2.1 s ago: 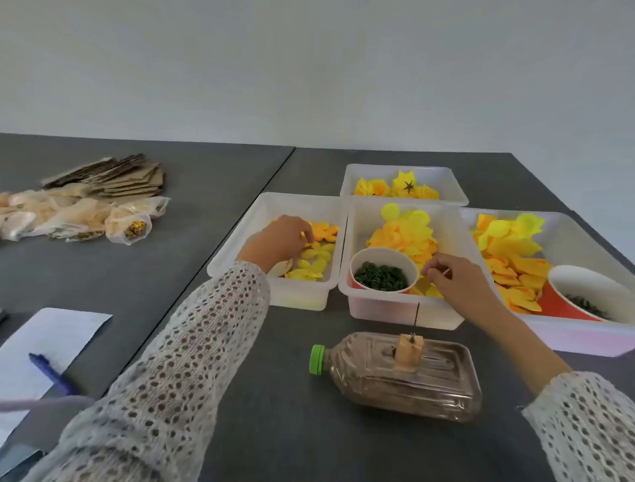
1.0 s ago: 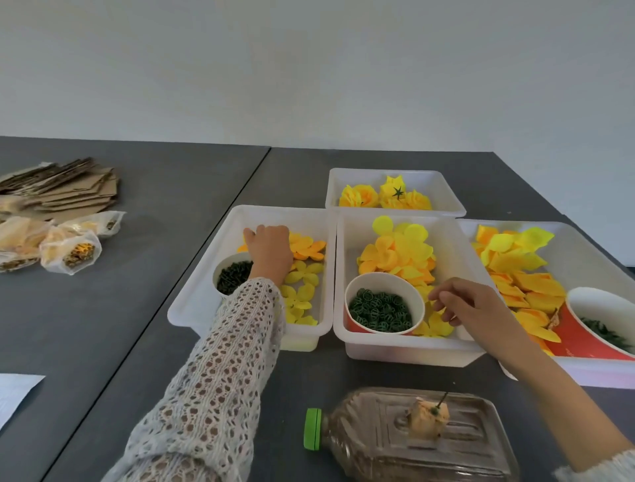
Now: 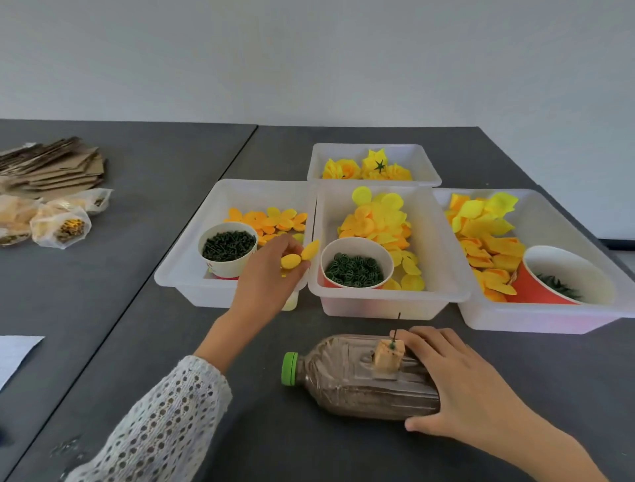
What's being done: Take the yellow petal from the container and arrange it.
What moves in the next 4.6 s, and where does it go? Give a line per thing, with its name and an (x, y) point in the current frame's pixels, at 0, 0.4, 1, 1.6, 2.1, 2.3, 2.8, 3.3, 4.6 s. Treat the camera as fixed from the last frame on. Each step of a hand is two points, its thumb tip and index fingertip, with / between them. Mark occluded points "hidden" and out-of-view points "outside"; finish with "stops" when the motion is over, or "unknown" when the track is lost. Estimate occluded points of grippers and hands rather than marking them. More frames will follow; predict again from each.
plastic bottle with green cap and wooden spike holder: (382, 378) (446, 380) (458, 360) stops
orange-yellow fabric petal stack: (300, 256) (301, 255) (286, 246) (241, 230) (256, 222) (251, 209) (248, 216) (250, 210) (264, 230)
left hand: (306, 263)/(299, 258) (307, 256)/(300, 250) (282, 257)/(296, 243) (234, 244)/(250, 224) (244, 213)/(261, 206) (254, 208)/(240, 197) (247, 213)/(253, 228) (249, 208)/(255, 221) (274, 220)/(267, 218)
right hand: (399, 430)/(391, 327) (469, 430)/(472, 334) (369, 405)/(369, 405) (253, 239)/(248, 253) (266, 219)/(267, 235) (263, 210)/(261, 224) (253, 224)/(260, 243) (255, 215)/(257, 234) (274, 222)/(268, 232)

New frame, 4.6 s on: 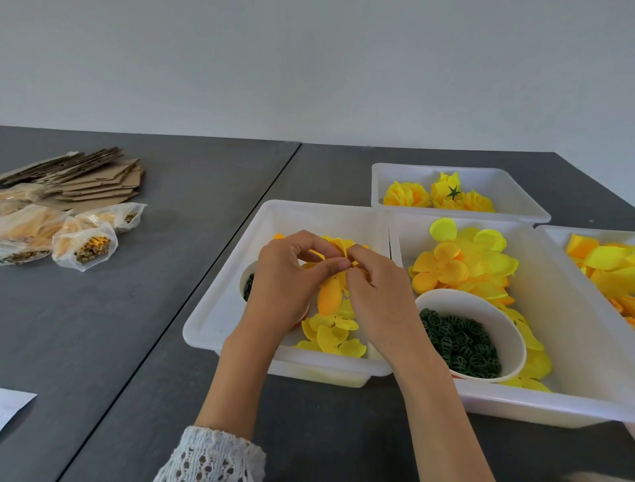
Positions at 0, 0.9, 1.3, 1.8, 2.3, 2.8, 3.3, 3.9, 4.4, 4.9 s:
orange-yellow fabric petal stack: (335, 275) (336, 270) (343, 268) (356, 279) (357, 278) (364, 267) (354, 259) (344, 254) (360, 264) (380, 286)
lemon-yellow fabric petal: hidden hidden hidden hidden (365, 258) (341, 250) (315, 239) (293, 239) (332, 244) (346, 271)
left hand: (349, 261)/(341, 259) (346, 253)/(344, 258) (346, 253)/(341, 260) (354, 266)/(354, 270) (350, 261)/(352, 265) (354, 251)/(340, 259) (304, 228)/(303, 253) (273, 234)/(291, 243) (355, 251)/(328, 237) (350, 282)/(347, 291)
right hand: (351, 265)/(342, 280) (354, 268)/(344, 278) (352, 251)/(340, 274) (356, 260)/(350, 270) (371, 266)/(360, 279) (356, 259)/(362, 267) (365, 257)/(367, 261) (358, 258)/(361, 259) (370, 264)/(375, 268) (373, 279)/(366, 301)

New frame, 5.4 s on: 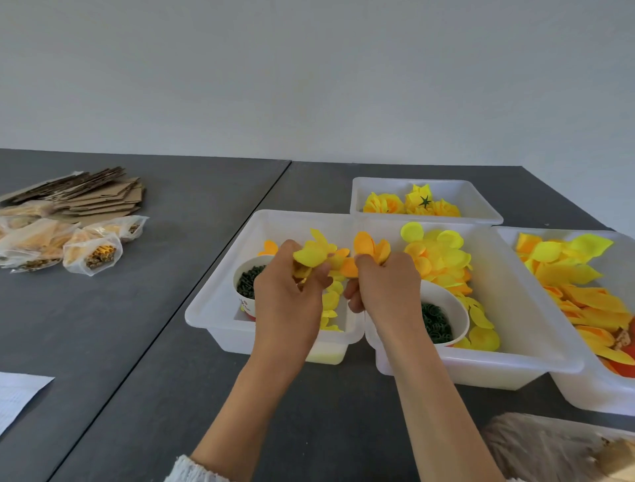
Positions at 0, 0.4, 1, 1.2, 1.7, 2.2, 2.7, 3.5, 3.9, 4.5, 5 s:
orange-yellow fabric petal stack: (365, 253) (366, 250) (346, 276) (342, 290) (342, 289) (339, 292) (342, 289) (353, 279) (349, 277) (338, 303) (348, 314)
lemon-yellow fabric petal: (315, 252) (312, 265) hidden hidden hidden hidden hidden hidden hidden hidden hidden
left hand: (323, 262)/(323, 270) (320, 273)/(303, 267) (364, 275)/(347, 274) (363, 276)/(350, 275) (353, 274)/(352, 271) (350, 277)/(347, 271) (355, 268)/(350, 269) (348, 260)/(343, 265) (339, 265)/(339, 268) (342, 270)/(341, 277) (344, 291)/(345, 293)
right hand: (361, 255)/(352, 284) (356, 249)/(352, 268) (354, 286)/(338, 288) (354, 288)/(338, 291) (353, 286)/(335, 285) (348, 290)/(332, 291) (351, 290)/(333, 288) (353, 258)/(333, 280) (360, 264)/(339, 276) (334, 259)/(326, 269) (340, 292)/(334, 305)

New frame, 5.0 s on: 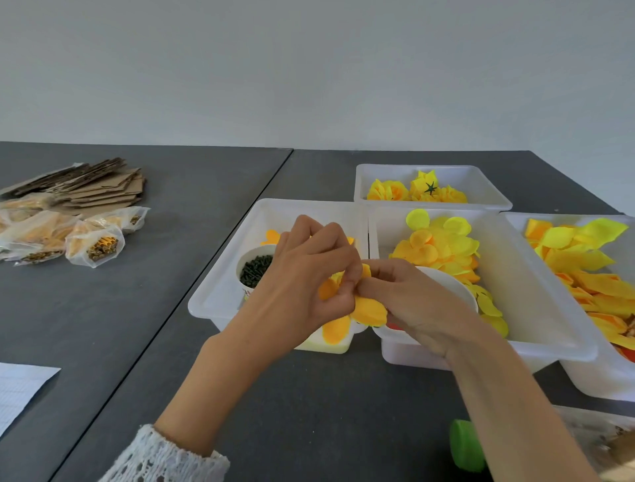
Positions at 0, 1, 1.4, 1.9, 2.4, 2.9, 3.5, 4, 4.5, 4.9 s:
orange-yellow fabric petal stack: (354, 303) (370, 257) (379, 257) (379, 256) (384, 258) (392, 259) (398, 261) (388, 276) (381, 296) (380, 298)
lemon-yellow fabric petal: hidden (353, 239) (322, 231) (316, 227) (321, 247) (347, 262) (334, 273) hidden hidden hidden
left hand: (350, 280)/(350, 281) (344, 248)/(343, 260) (297, 238)/(308, 241) (295, 235)/(306, 231) (292, 223)/(329, 233) (360, 253)/(359, 263) (340, 274)/(318, 244) (409, 277)/(397, 270) (405, 284)/(397, 276) (402, 281)/(396, 274)
right hand: (346, 281)/(339, 294) (364, 273)/(355, 273) (391, 264)/(377, 253) (391, 264)/(381, 258) (403, 252)/(405, 253) (379, 245)/(380, 259) (376, 268)/(375, 279) (371, 292)/(365, 280) (364, 295)/(370, 293) (364, 299)/(364, 293)

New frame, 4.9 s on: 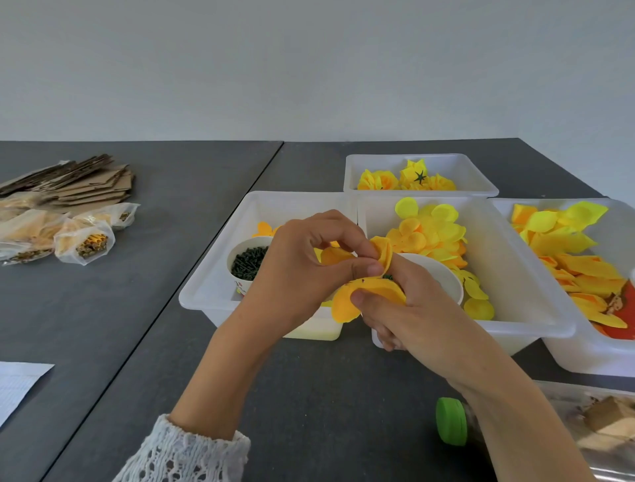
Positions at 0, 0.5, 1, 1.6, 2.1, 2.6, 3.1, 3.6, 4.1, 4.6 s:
orange-yellow fabric petal stack: (363, 282) (369, 267) (388, 278) (388, 251) (371, 268) (402, 241) (409, 249) (396, 301) (412, 352) (455, 402)
lemon-yellow fabric petal: hidden hidden (376, 260) (323, 261) (332, 269) (332, 263) (318, 257) hidden hidden hidden
left hand: (384, 265)/(378, 259) (372, 252)/(368, 255) (371, 267)/(361, 265) (305, 246)/(318, 254) (350, 262)/(338, 277) (342, 249)/(333, 281) (325, 263)/(304, 258) (424, 301)/(407, 297) (436, 339)/(421, 331) (477, 380)/(466, 372)
right hand: (348, 285)/(347, 278) (353, 280)/(325, 279) (396, 264)/(368, 273) (420, 243)/(404, 253) (364, 265)/(377, 284) (396, 238)/(403, 253) (392, 255)/(394, 275) (379, 317)/(372, 304) (390, 348)/(400, 348) (427, 401)/(437, 400)

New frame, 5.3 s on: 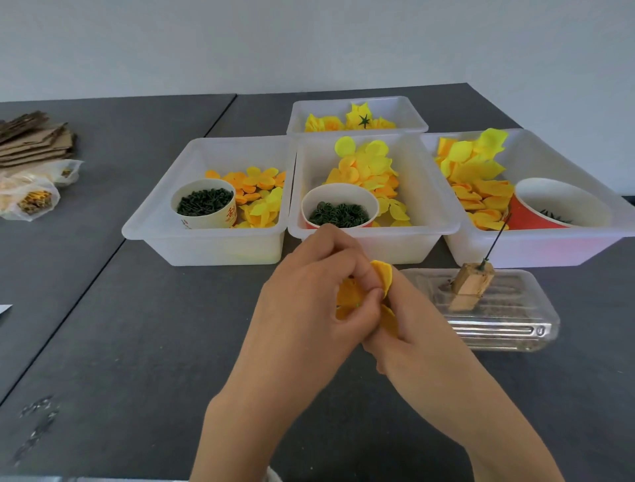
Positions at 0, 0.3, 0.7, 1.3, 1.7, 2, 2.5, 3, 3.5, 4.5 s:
orange-yellow fabric petal stack: (368, 293) (358, 286) (359, 309) (391, 288) (382, 286) (388, 292) (387, 276) (440, 267) (387, 276) (371, 301)
lemon-yellow fabric petal: hidden hidden hidden (360, 286) (369, 286) (332, 288) (298, 274) (223, 222) hidden hidden
left hand: (381, 290)/(378, 292) (362, 288)/(360, 288) (352, 287)/(352, 286) (330, 306)/(335, 302) (388, 295)/(362, 286) (343, 273)/(344, 280) (294, 254)/(303, 259) (215, 213)/(233, 226) (286, 172)/(271, 151) (393, 283)/(387, 272)
right hand: (350, 312)/(339, 293) (348, 315)/(326, 291) unknown

